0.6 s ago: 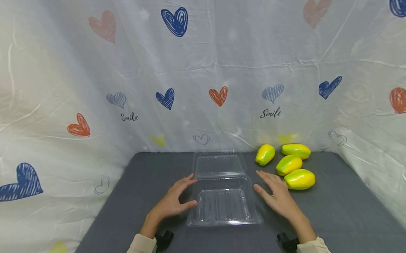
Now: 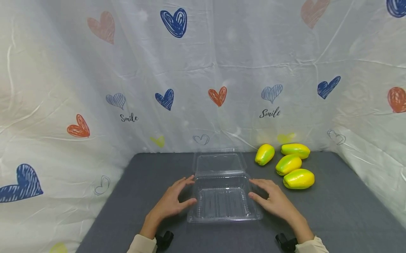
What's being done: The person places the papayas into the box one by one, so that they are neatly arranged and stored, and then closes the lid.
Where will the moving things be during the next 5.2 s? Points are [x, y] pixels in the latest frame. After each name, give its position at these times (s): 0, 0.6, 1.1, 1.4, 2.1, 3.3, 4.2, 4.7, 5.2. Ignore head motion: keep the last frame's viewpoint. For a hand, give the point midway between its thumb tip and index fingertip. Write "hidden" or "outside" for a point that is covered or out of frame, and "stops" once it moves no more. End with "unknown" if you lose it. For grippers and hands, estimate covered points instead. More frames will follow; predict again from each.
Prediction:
yellow-green papaya: [299, 179] [299, 179] [299, 179] [299, 179] [298, 179] [299, 182] [296, 182] [291, 180] [282, 177]
right hand: [248, 187] [265, 179] [294, 172] [304, 172] [301, 177] [298, 179] [295, 179] [290, 177] [283, 175]

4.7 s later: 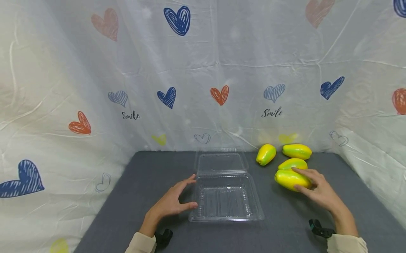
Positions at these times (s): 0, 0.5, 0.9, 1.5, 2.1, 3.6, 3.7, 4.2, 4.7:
yellow-green papaya: [292, 181] [284, 177] [274, 177] [263, 177] [245, 172] [210, 185] stops
right hand: [292, 177] [284, 175] [275, 175] [265, 174] [246, 170] [210, 184] stops

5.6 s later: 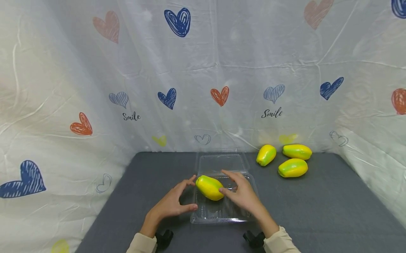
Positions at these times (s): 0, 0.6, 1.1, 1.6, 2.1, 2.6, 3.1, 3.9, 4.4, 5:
right hand: [219, 181] [235, 179] [258, 174] [275, 170] [287, 166] [294, 165] [294, 165] [293, 166] [291, 168] [290, 169]

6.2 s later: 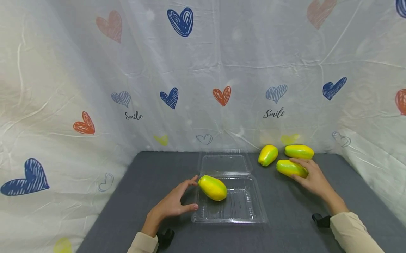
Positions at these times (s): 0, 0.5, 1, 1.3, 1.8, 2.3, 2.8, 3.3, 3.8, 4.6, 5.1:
yellow-green papaya: [292, 169] [289, 169] [284, 170] [279, 171] [267, 170] [257, 171] [251, 172] [241, 177] [232, 183] [222, 193] [217, 199]
right hand: [290, 168] [288, 169] [283, 169] [279, 170] [266, 170] [257, 170] [251, 171] [241, 176] [231, 183] [221, 192] [216, 198]

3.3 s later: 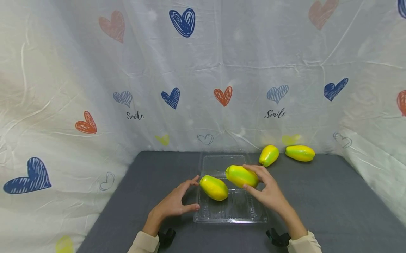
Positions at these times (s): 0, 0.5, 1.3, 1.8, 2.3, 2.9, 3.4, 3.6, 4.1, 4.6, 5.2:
yellow-green papaya: [242, 177] [233, 183] [223, 193] [218, 199] [216, 203] [214, 206] stops
right hand: [242, 176] [232, 183] [221, 192] [217, 197] [215, 202] [213, 205] [213, 205] [213, 205] [213, 205] [214, 203] [217, 202]

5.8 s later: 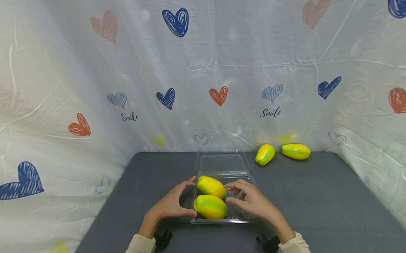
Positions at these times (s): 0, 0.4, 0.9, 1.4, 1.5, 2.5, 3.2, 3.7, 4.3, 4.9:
right hand: [224, 194] [229, 188] [243, 179] [257, 175] [259, 173] [272, 162] [272, 155] [267, 155] stops

